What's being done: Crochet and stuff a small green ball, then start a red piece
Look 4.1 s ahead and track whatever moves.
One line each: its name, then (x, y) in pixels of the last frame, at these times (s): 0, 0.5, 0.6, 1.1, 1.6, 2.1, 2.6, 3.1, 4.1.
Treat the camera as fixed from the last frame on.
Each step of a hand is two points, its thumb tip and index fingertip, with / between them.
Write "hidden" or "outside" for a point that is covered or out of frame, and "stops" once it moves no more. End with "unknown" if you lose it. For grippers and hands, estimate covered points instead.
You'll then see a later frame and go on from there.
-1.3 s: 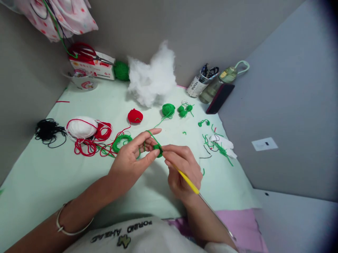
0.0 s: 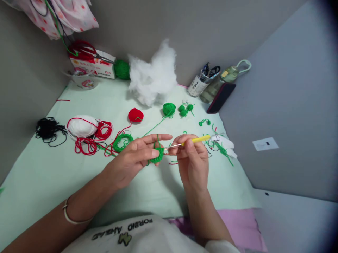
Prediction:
yellow-handled crochet hook: (196, 140) (197, 144) (196, 142) (193, 145) (194, 140) (198, 156) (203, 155) (175, 172) (201, 144)
left hand: (163, 151)/(171, 138) (167, 152)/(168, 129) (164, 151)/(168, 130) (166, 153)/(167, 133) (163, 153)/(165, 136) (158, 150)/(162, 134) (160, 145)/(165, 134) (161, 145)/(165, 133) (162, 150)/(163, 137)
right hand: (187, 139)/(179, 145) (181, 142)/(173, 144) (184, 140)/(175, 143) (179, 143)/(171, 145) (184, 139)/(176, 145) (176, 152)/(166, 153) (184, 150)/(174, 147) (165, 153)/(157, 148) (184, 143)/(174, 146)

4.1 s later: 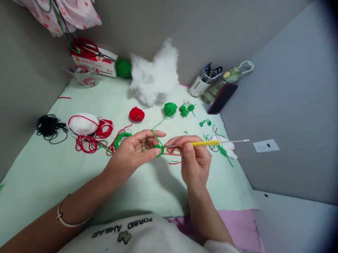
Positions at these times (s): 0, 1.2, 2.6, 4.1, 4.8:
yellow-handled crochet hook: (202, 143) (208, 149) (178, 180) (200, 139) (170, 180)
left hand: (163, 149)/(165, 136) (162, 141)/(168, 133) (164, 147)/(168, 134) (163, 151)/(169, 137) (163, 150)/(164, 127)
right hand: (185, 143)/(176, 146) (185, 144)/(177, 142) (168, 154)/(158, 152) (188, 139)/(179, 144) (163, 157)/(150, 155)

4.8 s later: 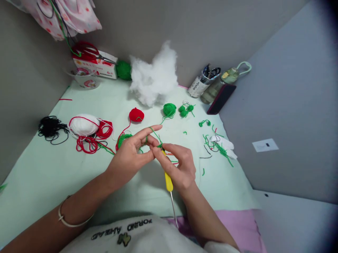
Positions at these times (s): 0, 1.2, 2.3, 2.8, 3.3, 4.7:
yellow-handled crochet hook: (168, 179) (194, 142) (188, 174) (177, 175) (206, 148) (199, 157)
small green crocheted ball: (160, 148) (161, 154) (157, 155) (156, 154) (155, 149) (158, 153)
left hand: (162, 150)/(162, 128) (163, 152)/(169, 137) (161, 145)/(168, 136) (163, 145)/(167, 134) (158, 142)/(164, 139) (162, 147)/(164, 145)
right hand: (161, 157)/(148, 154) (178, 141)/(171, 143) (168, 156)/(161, 152) (165, 154)/(155, 149) (188, 144)/(179, 145) (178, 150)/(171, 148)

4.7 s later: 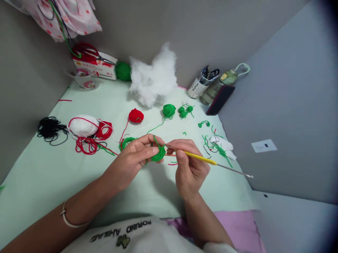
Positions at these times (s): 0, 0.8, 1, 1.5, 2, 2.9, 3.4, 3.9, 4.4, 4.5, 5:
yellow-handled crochet hook: (199, 157) (203, 149) (178, 183) (192, 148) (196, 146) (202, 145) (221, 131) hidden hidden hidden (174, 143)
small green crocheted ball: (158, 154) (157, 151) (155, 149) (158, 149) (156, 150) (152, 151) (152, 159) (148, 150) (145, 140) (145, 139) (139, 138)
left hand: (162, 147)/(164, 146) (160, 149)/(161, 128) (161, 148)/(159, 125) (163, 147)/(166, 132) (161, 144)/(165, 134) (158, 155)/(157, 144) (155, 170)/(153, 158) (146, 156)/(151, 151) (143, 140)/(150, 135) (141, 138)/(149, 134) (138, 134)/(142, 129)
right hand: (178, 150)/(170, 148) (185, 147)/(175, 149) (164, 157)/(154, 152) (174, 144)/(167, 142) (181, 144)/(172, 144) (186, 138)/(179, 137) (208, 133)/(192, 131) (160, 172)/(158, 168) (158, 143)/(163, 156) (149, 148)/(151, 154) (163, 142)/(159, 153)

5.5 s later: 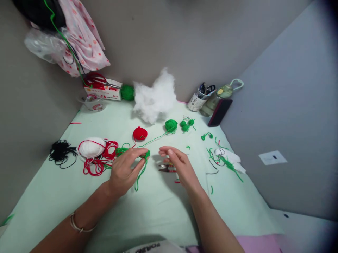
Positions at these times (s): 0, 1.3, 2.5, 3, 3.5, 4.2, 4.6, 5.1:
small green crocheted ball: (145, 155) (335, 157) (149, 149) (149, 149) (149, 149) hidden hidden (147, 149)
tuft of white stuffing: hidden hidden (141, 89) (118, 59) (91, 93) (149, 143) (150, 140) (118, 125)
loose coil of green yarn: (123, 152) (89, 131) (115, 130) stops
left hand: (142, 157)/(149, 153) (81, 126)/(79, 127) (148, 103)/(147, 96) (117, 45)/(117, 56) (73, 70)/(67, 71) (147, 110)/(166, 106) (150, 121)/(154, 125) (139, 110)/(134, 119)
right hand: (166, 150)/(159, 151) outside/(329, 156) (147, 109)/(144, 91) unknown

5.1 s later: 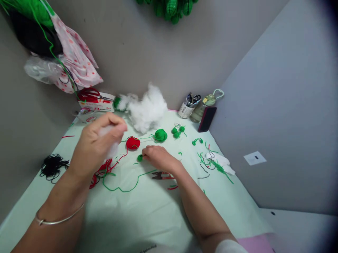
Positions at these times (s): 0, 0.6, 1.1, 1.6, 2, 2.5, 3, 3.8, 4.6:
small green crocheted ball: (140, 158) (136, 137) (140, 137) (144, 138) (151, 131) (156, 128) (151, 131) (142, 135) (148, 132)
tuft of white stuffing: (109, 139) (126, 138) (129, 138) (123, 131) (152, 144) (135, 138) (145, 139) (138, 141) (142, 142)
left hand: (128, 125)/(124, 133) (146, 141)/(144, 136) (145, 141)/(143, 136) (132, 124)/(133, 111) (150, 136)/(160, 129) (139, 127)/(136, 129) (151, 136)/(148, 132) (142, 135)/(132, 141) (149, 136)/(143, 130)
right hand: (145, 157)/(145, 161) (150, 143)/(153, 151) (165, 132)/(168, 144) (146, 138)/(152, 145) (151, 134)/(149, 138) (158, 129)/(163, 139) (158, 140)/(153, 145) (146, 143)/(142, 148) (152, 136)/(153, 144)

